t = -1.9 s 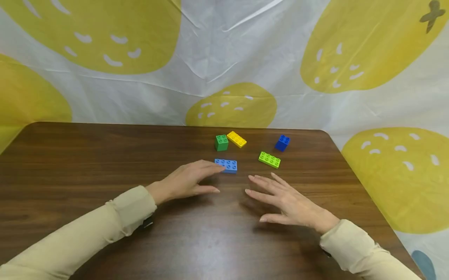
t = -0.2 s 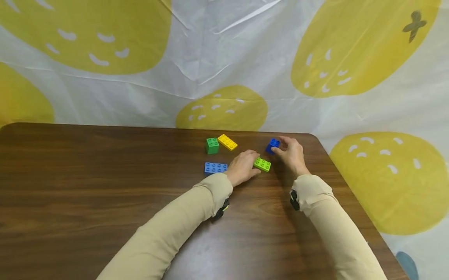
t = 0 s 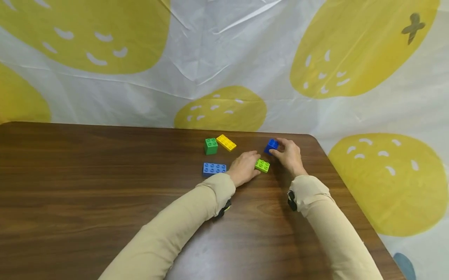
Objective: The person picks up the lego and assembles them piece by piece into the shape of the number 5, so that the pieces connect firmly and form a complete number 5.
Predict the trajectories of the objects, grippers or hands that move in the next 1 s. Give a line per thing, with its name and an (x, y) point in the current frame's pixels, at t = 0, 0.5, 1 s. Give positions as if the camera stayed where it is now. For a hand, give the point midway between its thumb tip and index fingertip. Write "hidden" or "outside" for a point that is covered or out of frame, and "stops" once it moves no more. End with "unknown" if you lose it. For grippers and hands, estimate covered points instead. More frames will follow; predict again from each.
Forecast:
dark blue square lego brick: (272, 146) (270, 148) (267, 157)
left hand: (260, 162) (256, 166) (252, 169)
right hand: (273, 144) (273, 146) (270, 154)

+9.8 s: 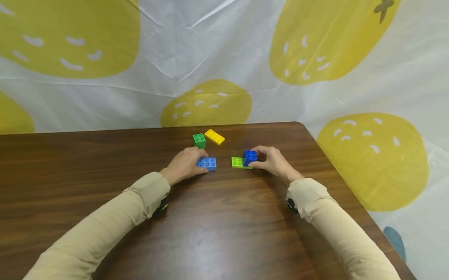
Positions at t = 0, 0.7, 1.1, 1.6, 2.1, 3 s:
light blue long lego brick: (206, 163) (226, 152) (240, 149) (245, 150) (248, 150) (249, 152)
left hand: (212, 163) (232, 152) (246, 148) (250, 149) stops

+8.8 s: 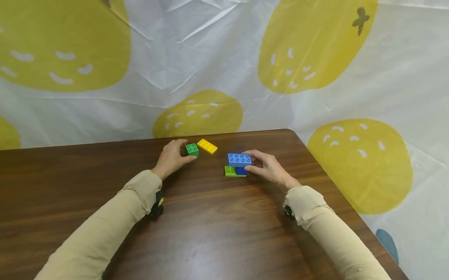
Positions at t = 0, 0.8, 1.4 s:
green square lego brick: (192, 150) (192, 150) (225, 147)
left hand: (196, 148) (198, 148) (228, 145)

